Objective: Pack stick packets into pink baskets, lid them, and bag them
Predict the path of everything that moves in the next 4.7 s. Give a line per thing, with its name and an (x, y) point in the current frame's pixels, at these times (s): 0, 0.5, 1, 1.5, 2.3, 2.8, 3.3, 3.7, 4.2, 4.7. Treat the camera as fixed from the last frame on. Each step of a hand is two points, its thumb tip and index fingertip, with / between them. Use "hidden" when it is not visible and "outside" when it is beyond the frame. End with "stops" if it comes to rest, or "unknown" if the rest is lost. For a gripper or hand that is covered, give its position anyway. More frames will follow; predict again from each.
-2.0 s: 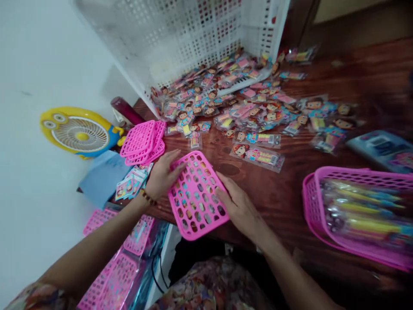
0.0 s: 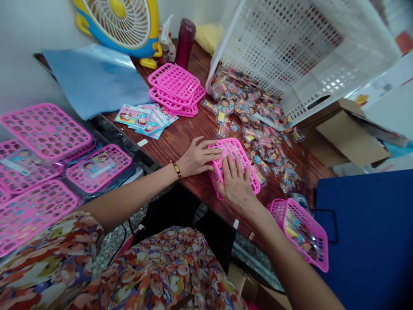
pink lidded basket of stick packets: (234, 168) (238, 167) (240, 167) (237, 163) (244, 160) (242, 157) (244, 160) (238, 177) (238, 176) (230, 174)
left hand: (217, 168)/(224, 159) (224, 156)/(233, 151) (241, 154)/(243, 150) (225, 175)/(238, 158) (236, 163)/(240, 149) (226, 142)/(216, 149) (227, 136)/(220, 144) (221, 167)/(218, 167) (222, 176)/(221, 172) (150, 134)/(151, 129)
right hand: (219, 180)/(222, 159) (221, 177)/(227, 157) (241, 168)/(254, 151) (242, 176)/(243, 157) (242, 180)/(237, 168) (225, 156)/(224, 143) (224, 152)/(228, 141) (234, 169)/(236, 155) (225, 172)/(223, 155) (223, 176)/(224, 159)

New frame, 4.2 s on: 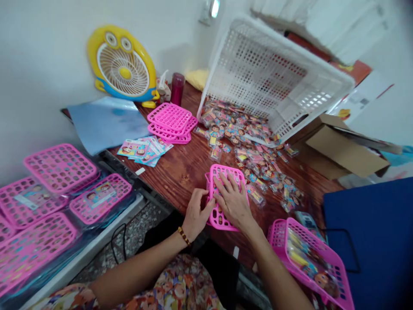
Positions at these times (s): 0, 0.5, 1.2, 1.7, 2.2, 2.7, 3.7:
pink lidded basket of stick packets: (228, 198) (220, 197) (221, 200) (216, 197) (216, 196) (218, 195) (216, 198)
left hand: (212, 199)/(211, 195) (145, 165)/(147, 160) (130, 132)/(124, 134) (213, 208)/(203, 205) (205, 197)/(202, 204) (206, 197)/(202, 203) (209, 194)/(214, 177)
right hand: (215, 195)/(213, 179) (215, 199)/(212, 183) (212, 199)/(213, 180) (206, 210)/(205, 186) (205, 209)/(203, 186) (204, 211)/(204, 186) (203, 217)/(210, 182)

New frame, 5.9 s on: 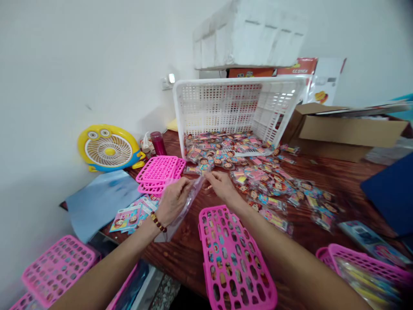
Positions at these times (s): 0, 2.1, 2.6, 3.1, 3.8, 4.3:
clear plastic bag: (183, 205) (266, 187) (261, 185) (228, 174) (218, 169) (211, 184)
left hand: (192, 185)/(192, 191) (248, 191)/(260, 174) (248, 223)/(263, 217) (219, 177)/(219, 157) (203, 185)/(216, 170) (201, 206)/(208, 192)

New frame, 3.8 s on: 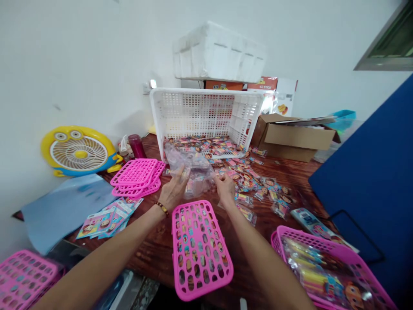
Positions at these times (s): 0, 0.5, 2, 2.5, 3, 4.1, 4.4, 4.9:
pink lidded basket of stick packets: (199, 245) (199, 245) (200, 255) (202, 258) (203, 261) (205, 257) (206, 257) (207, 261)
clear plastic bag: (192, 169) (187, 183) (194, 198) (202, 203) (204, 207) (206, 205) (207, 205) (208, 218)
left hand: (178, 184)/(190, 169) (177, 205)/(184, 190) (178, 221)/(177, 219) (183, 223)/(184, 214) (190, 222)/(188, 218) (186, 215)/(187, 217) (185, 224)/(186, 227) (180, 245)/(186, 238)
right hand: (214, 177)/(215, 181) (209, 201)/(209, 204) unknown

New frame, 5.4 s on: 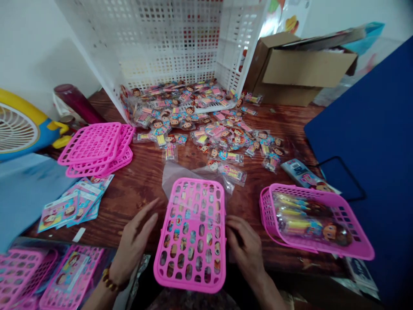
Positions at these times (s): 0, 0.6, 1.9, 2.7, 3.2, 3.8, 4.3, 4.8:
pink lidded basket of stick packets: (193, 231) (192, 243) outside outside outside (196, 304) (193, 242) (193, 243)
clear plastic bag: (194, 194) (194, 201) (180, 276) (197, 278) (193, 277) (195, 275) (190, 238) (189, 246)
left hand: (159, 220)/(163, 203) (168, 237)/(167, 218) (149, 304)/(181, 293) unknown
right hand: (231, 230)/(225, 223) (228, 230)/(224, 203) outside/(223, 294) outside/(234, 278) outside outside (224, 309)/(217, 269) (238, 301)/(234, 272)

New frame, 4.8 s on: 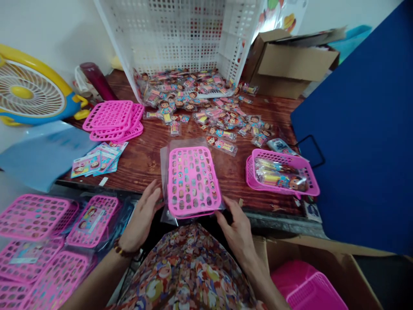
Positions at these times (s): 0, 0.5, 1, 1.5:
left hand: (160, 190)/(161, 182) (182, 219)/(174, 192) (173, 226)/(185, 219) (160, 197)/(160, 185)
right hand: (223, 212)/(222, 199) (219, 215)/(228, 201) (219, 215)/(226, 203) (218, 217)/(223, 207)

